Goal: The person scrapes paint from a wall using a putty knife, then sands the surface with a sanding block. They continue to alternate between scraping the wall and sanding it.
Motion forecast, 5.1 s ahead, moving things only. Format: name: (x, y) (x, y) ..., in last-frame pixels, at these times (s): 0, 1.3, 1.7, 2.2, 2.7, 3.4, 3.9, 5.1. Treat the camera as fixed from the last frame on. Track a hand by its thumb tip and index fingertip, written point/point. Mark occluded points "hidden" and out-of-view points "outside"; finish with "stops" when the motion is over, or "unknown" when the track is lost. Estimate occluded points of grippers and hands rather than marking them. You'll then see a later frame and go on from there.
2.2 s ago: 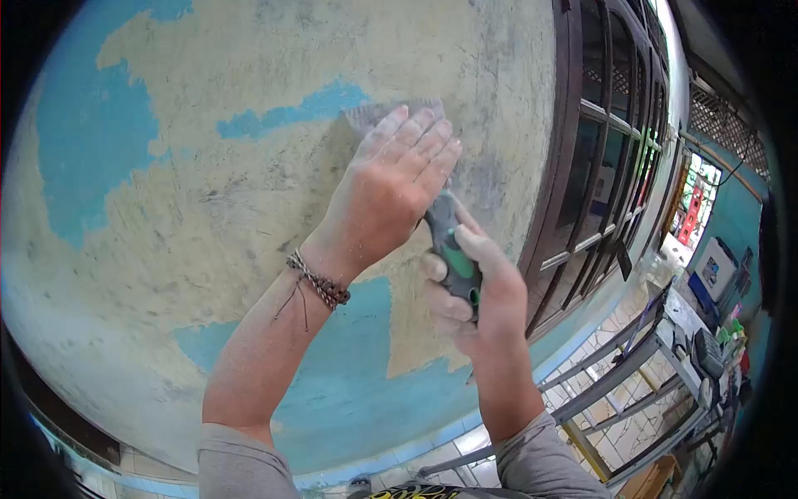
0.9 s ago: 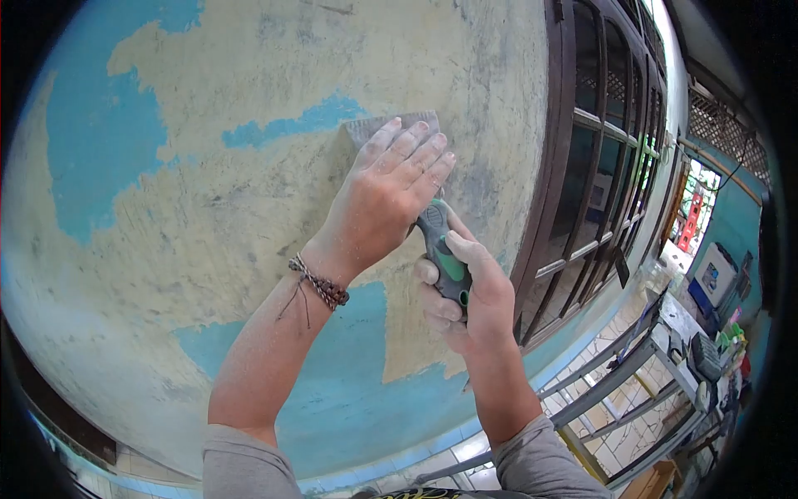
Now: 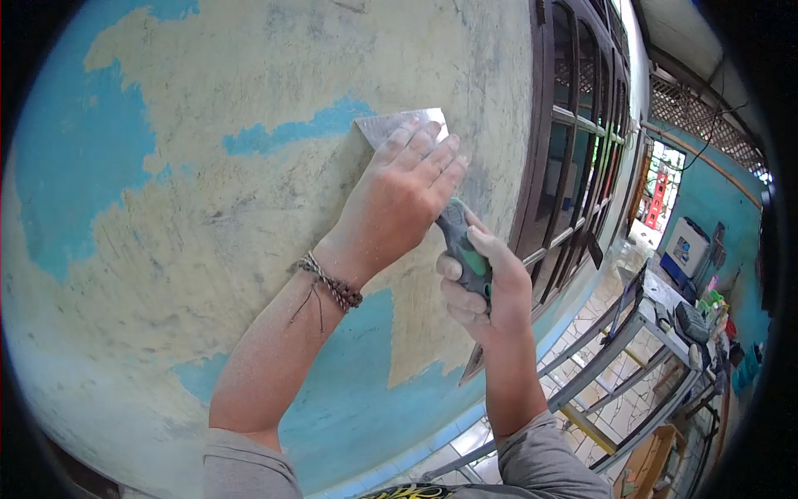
putty knife with gray and green handle: (448, 210) (451, 205) (453, 194) (446, 209) (448, 193) (440, 190) (435, 215) (454, 204)
left hand: (428, 186)/(461, 158) (435, 178)/(460, 160) (437, 166)/(462, 147) (429, 177)/(458, 156) (426, 165)/(454, 145) (420, 164)/(450, 143) (419, 181)/(444, 164) (436, 174)/(464, 157)
right hand: (480, 232)/(446, 200) (483, 226)/(450, 196) (482, 220)/(452, 190) (476, 225)/(446, 196) (479, 209)/(449, 184) (471, 206)/(443, 178) (463, 230)/(435, 209) (484, 219)/(457, 200)

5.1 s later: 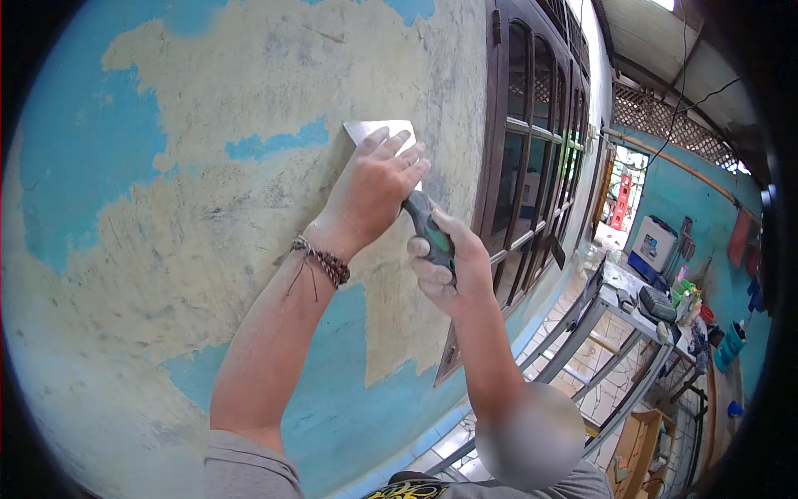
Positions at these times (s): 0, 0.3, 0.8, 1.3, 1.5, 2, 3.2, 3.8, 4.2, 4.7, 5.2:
putty knife with gray and green handle: (415, 202) (418, 206) (412, 199) (412, 206) (410, 200) (410, 196) (408, 189) (418, 182) (415, 184) (420, 191) (385, 202)
left hand: (399, 178)/(422, 163) (402, 181)/(423, 166) (397, 176)/(421, 161) (397, 182)/(418, 169) (399, 177)/(419, 162) (395, 171)/(421, 157) (388, 168)/(413, 136) (401, 178)/(406, 152) (396, 177)/(406, 153) (395, 181)/(405, 158) (369, 188)/(387, 165)
right hand: (441, 212)/(417, 199) (442, 218)/(417, 197) (436, 212)/(415, 196) (438, 218)/(415, 205) (438, 212)/(414, 201) (437, 206)/(414, 195) (434, 197)/(410, 184) (445, 180)/(428, 167) (442, 184)/(425, 171) (444, 186)/(426, 174) (416, 203)/(392, 191)

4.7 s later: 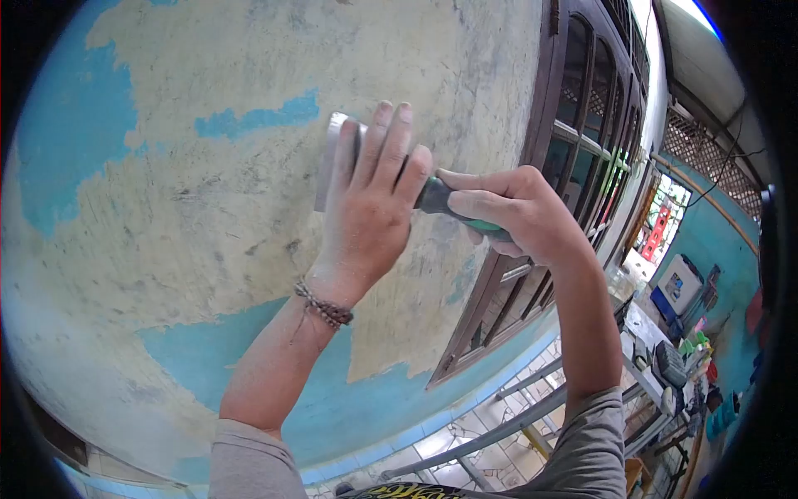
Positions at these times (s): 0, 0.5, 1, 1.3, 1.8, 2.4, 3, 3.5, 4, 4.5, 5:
putty knife with gray and green handle: (426, 195) (378, 203) (340, 245) (407, 251) (394, 233) (418, 194) (435, 140) (429, 171) (426, 185) (394, 240) (367, 227)
left hand: (398, 177)/(414, 150) (361, 182)/(386, 157) (328, 211)/(345, 173) (343, 252)/(394, 218) (376, 198)/(401, 153) (401, 168)/(425, 140) (417, 119)/(424, 93) (403, 152)/(409, 125) (406, 167)/(410, 148) (386, 214)/(385, 205) (366, 191)/(392, 160)
right hand: (455, 195)/(439, 174) (413, 211)/(392, 189) (367, 280)/(351, 235) (414, 312)/(426, 259) (406, 281)/(412, 226) (436, 226)/(434, 180) (466, 164)/(449, 126) (460, 190)/(438, 148) (456, 204)/(432, 162) (426, 276)/(407, 224) (391, 258)/(383, 206)

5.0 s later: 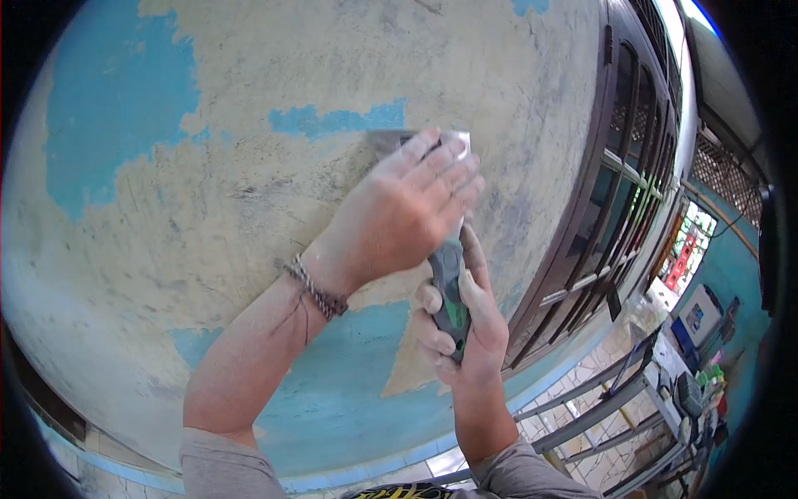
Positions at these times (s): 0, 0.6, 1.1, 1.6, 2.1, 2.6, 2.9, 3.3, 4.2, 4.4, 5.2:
putty knife with gray and green handle: (445, 247) (463, 231) (468, 234) (468, 239) (480, 205) (474, 203) (471, 200) (458, 207) (446, 240) (450, 226) (445, 224)
left hand: (446, 211)/(475, 181) (458, 194)/(488, 167) (463, 191)/(493, 166) (464, 197)/(497, 173) (471, 162)/(507, 142) (465, 160)/(503, 140) (465, 157)/(500, 138) (449, 165)/(492, 145) (441, 195)/(477, 171) (442, 178)/(480, 155) (437, 178)/(479, 154)
right hand: (470, 281)/(459, 227) (490, 257)/(475, 209) (493, 258)/(476, 215) (490, 261)/(476, 221) (508, 234)/(490, 191) (502, 227)/(484, 187) (499, 230)/(482, 189) (483, 237)/(469, 196) (468, 266)/(457, 220) (472, 254)/(459, 209) (470, 251)/(460, 205)

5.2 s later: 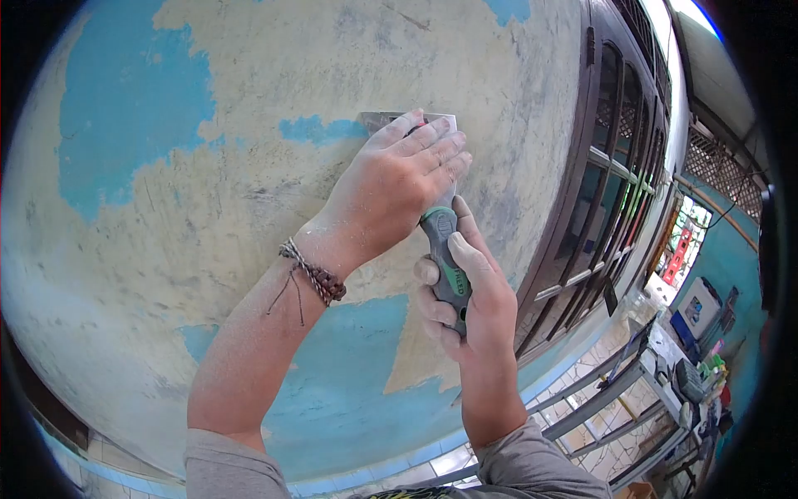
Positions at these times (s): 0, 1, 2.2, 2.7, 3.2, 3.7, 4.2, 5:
putty knife with gray and green handle: (438, 218) (432, 239) (434, 235) (437, 229) (449, 213) (433, 251) (441, 231) (422, 242)
left hand: (429, 177)/(465, 155) (425, 198)/(458, 176) (428, 194)/(464, 169) (429, 188)/(462, 164) (442, 174)/(472, 155) (432, 204)/(465, 186) (424, 191)/(458, 167) (415, 198)/(451, 177)
right hand: (460, 240)/(451, 202) (450, 257)/(442, 217) (458, 255)/(448, 219) (459, 249)/(450, 212) (472, 238)/(458, 201) (454, 268)/(446, 226) (463, 254)/(453, 209) (441, 263)/(437, 218)

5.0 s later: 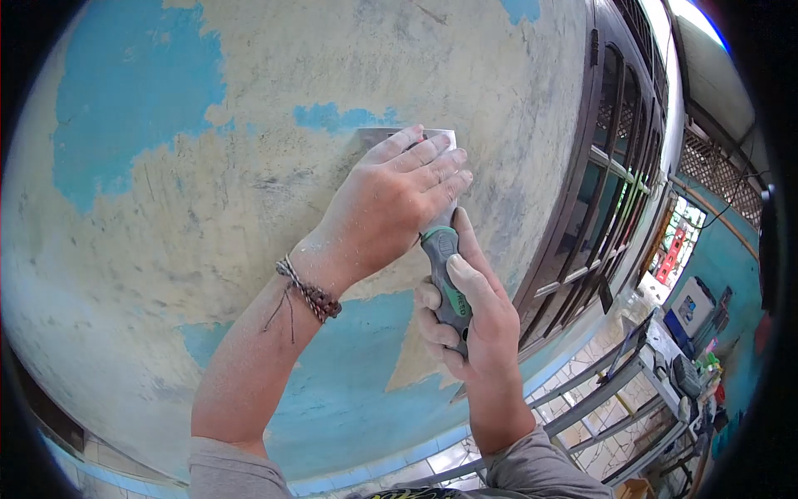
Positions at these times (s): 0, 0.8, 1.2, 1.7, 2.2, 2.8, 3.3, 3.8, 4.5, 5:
putty knife with gray and green handle: (438, 236) (438, 228) (431, 221) (424, 238) (428, 233) (417, 249) (433, 218) (422, 241) (413, 243) (410, 218)
left hand: (430, 190)/(466, 171) (430, 184)/(461, 165) (427, 180)/(455, 161) (419, 193)/(446, 169) (416, 186)/(448, 167) (416, 204)/(446, 186) (425, 179)/(461, 157) (417, 193)/(453, 170) (419, 199)/(450, 174) (414, 183)/(447, 158)
right hand: (459, 256)/(451, 212) (458, 249)/(452, 204) (451, 250)/(448, 206) (441, 265)/(437, 220) (441, 254)/(440, 209) (432, 276)/(434, 225) (457, 245)/(451, 199) (441, 261)/(438, 216) (431, 262)/(432, 223) (428, 247)/(429, 205)

